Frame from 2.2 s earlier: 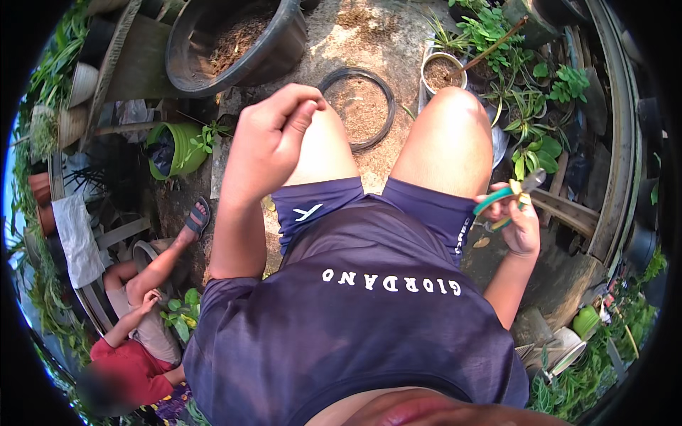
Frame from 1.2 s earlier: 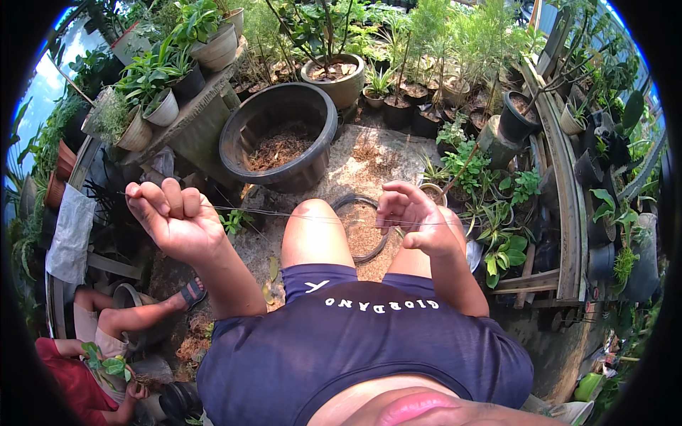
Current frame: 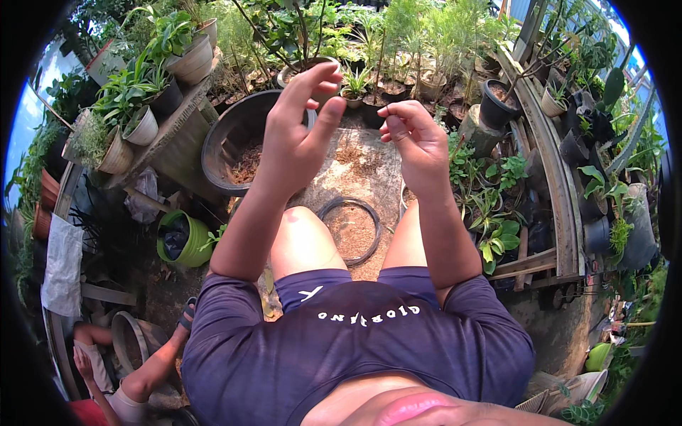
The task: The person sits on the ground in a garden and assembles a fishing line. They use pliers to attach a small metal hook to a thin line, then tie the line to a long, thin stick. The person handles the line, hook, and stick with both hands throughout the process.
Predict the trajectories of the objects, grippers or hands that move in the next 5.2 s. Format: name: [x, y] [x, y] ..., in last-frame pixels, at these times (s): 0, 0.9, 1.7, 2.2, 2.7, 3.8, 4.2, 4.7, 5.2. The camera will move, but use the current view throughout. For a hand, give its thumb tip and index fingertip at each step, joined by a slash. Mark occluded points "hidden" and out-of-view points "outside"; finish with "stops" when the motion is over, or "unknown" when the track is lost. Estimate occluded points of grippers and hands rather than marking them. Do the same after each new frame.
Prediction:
thin strand of wire: [360, 109] [391, 75] [332, 121] [298, 230] [282, 232] [289, 214] [309, 214] [347, 241] [405, 241]
left hand: [337, 97]/[338, 72] [407, 40]/[412, 13] [283, 20]/[287, 8] [241, 81]/[243, 68] [176, 120]/[172, 101] [199, 137]/[207, 132] [228, 148]/[233, 146] [300, 197]/[305, 190] [393, 235]/[395, 228]
right hand: [390, 118]/[383, 111] [394, 95]/[392, 78] [373, 183]/[368, 182] [358, 236]/[354, 233] [344, 311]/[343, 306] [380, 272]/[373, 260] [399, 270]/[399, 267] [431, 314]/[434, 320] [387, 252]/[391, 216]

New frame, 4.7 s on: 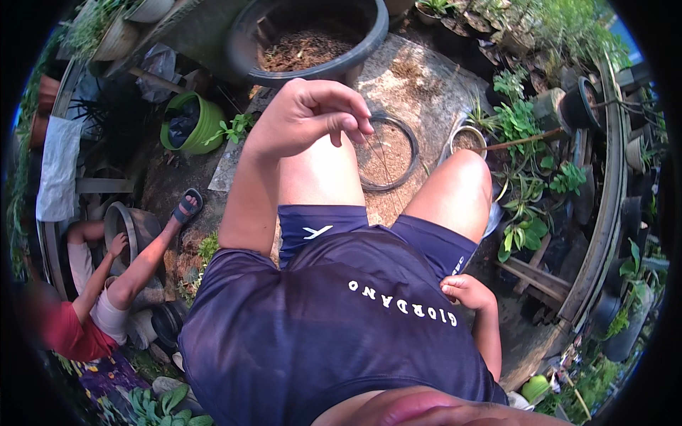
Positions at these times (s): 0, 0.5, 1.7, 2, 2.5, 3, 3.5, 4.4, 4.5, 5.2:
thin strand of wire: [390, 186] [467, 228] [412, 251] [401, 226] [406, 265] [415, 264] [410, 224] [420, 265] [419, 268] [406, 229]
left hand: [355, 123]/[365, 114] [458, 215]/[463, 207] [388, 255]/[400, 244] [378, 241]/[393, 231] [386, 266]/[417, 285] [398, 275]/[421, 278] [415, 216]/[416, 193] [404, 262]/[420, 253] [403, 264]/[416, 256] [407, 222]/[400, 231]
right hand: [441, 289]/[441, 295] [442, 232]/[462, 189] [412, 253]/[411, 281] [409, 244]/[400, 258] [409, 262]/[408, 284] [414, 269]/[412, 288] [413, 233]/[412, 234] [424, 270]/[423, 284] [426, 271]/[423, 285] [414, 245]/[413, 244]

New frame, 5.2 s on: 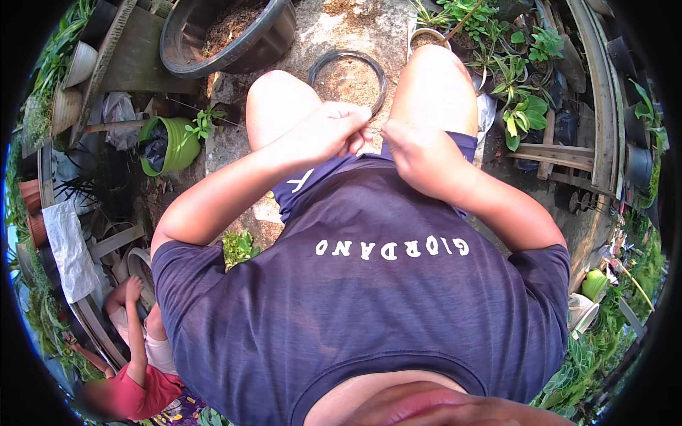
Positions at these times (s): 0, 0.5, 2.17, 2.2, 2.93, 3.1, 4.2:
thin strand of wire: [374, 128] [394, 169] [382, 128] [383, 128] [389, 117] [392, 103] hidden
left hand: [370, 119]/[368, 132] [380, 160]/[375, 155] [384, 119]/[357, 136] [386, 118]/[359, 138] [330, 69]/[342, 60] unknown
right hand: [391, 142]/[391, 142] [396, 176]/[406, 191] [389, 125]/[380, 159] [390, 125]/[380, 159] [403, 116]/[386, 147] [406, 107]/[387, 132] unknown

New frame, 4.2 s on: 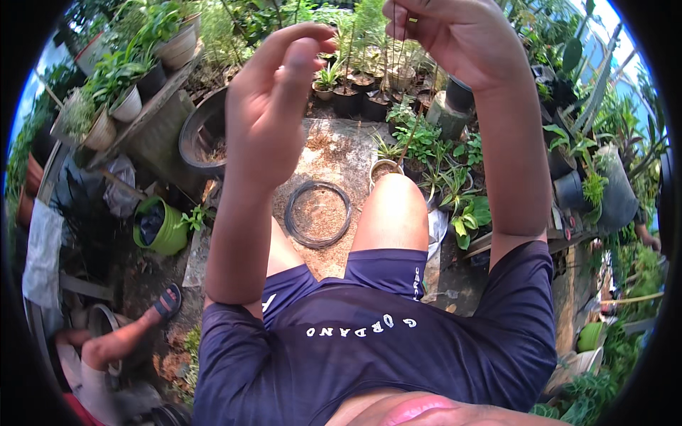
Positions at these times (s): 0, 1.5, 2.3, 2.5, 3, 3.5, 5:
thin strand of wire: [368, 48] [382, 144] [390, 144] [387, 148] [388, 149] [335, 134] [366, 132]
left hand: [296, 47]/[322, 39] [373, 160]/[376, 149] [345, 160]/[340, 163] [331, 159]/[325, 161] [330, 171]/[323, 176] [291, 141]/[285, 146] [314, 115]/[308, 96]
right hand: outside [383, 145]/[378, 146] [440, 122]/[437, 122] [450, 125]/[447, 123] [442, 125]/[435, 121] [460, 124]/[457, 121] [370, 136]/[366, 132]

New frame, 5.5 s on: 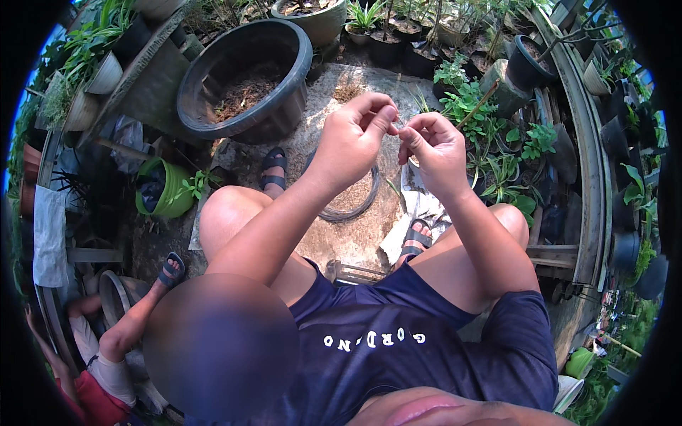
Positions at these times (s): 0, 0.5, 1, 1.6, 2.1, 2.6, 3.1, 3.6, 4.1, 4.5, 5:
thin strand of wire: [397, 124] [261, 64] [327, 101] [377, 129] [378, 156] [393, 153] [387, 134] [383, 145] [388, 137] [398, 149] [395, 149]
left hand: [389, 107]/[391, 108] [215, 61]/[218, 61] [248, 63]/[252, 56] [350, 99]/[356, 96] [360, 109]/[363, 107] [395, 158]/[389, 158] [368, 139]/[371, 160] [376, 143]/[378, 158] [380, 143]/[385, 162] [386, 147]/[392, 158] [387, 152]/[393, 152]
right hand: [402, 133]/[405, 127] [430, 171]/[417, 164] [444, 161]/[438, 152] [390, 203]/[386, 207] [386, 210]/[381, 205] [394, 167]/[389, 146] [401, 138]/[408, 143] [392, 146]/[379, 129] [395, 134]/[395, 135] [405, 132]/[405, 99] [396, 164]/[394, 136]

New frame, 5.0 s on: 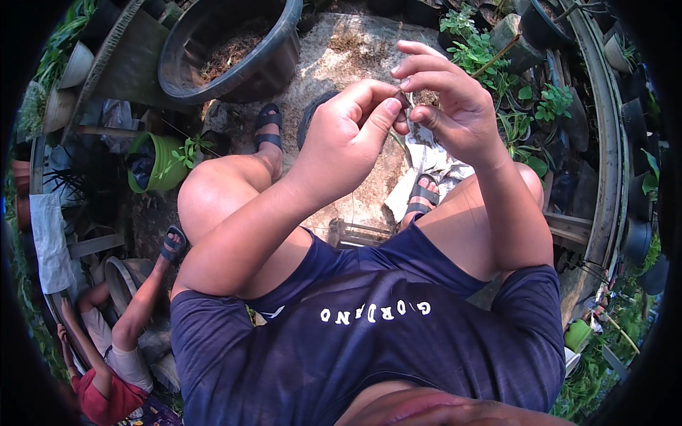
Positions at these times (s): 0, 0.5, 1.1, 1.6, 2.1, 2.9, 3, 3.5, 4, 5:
thin strand of wire: [406, 101] [405, 102] [411, 106] [413, 104] [411, 108] [367, 84] [360, 87] [360, 82] [378, 81] [350, 58]
left hand: [397, 105]/[404, 105] [396, 104]/[400, 99] [402, 107]/[410, 93] [404, 107]/[409, 91] [400, 106]/[406, 96] [356, 64]/[361, 61] [351, 60]/[355, 59] [355, 56]/[358, 55] [379, 65]/[372, 57] [344, 36]/[343, 33]
right hand: [409, 120]/[405, 85] [407, 111]/[403, 95] [413, 105]/[413, 101] [417, 109]/[420, 100] [400, 129]/[412, 100] [377, 104]/[371, 87] [372, 108]/[362, 90] [369, 99]/[360, 87] [381, 84]/[375, 85] [355, 67]/[353, 58]

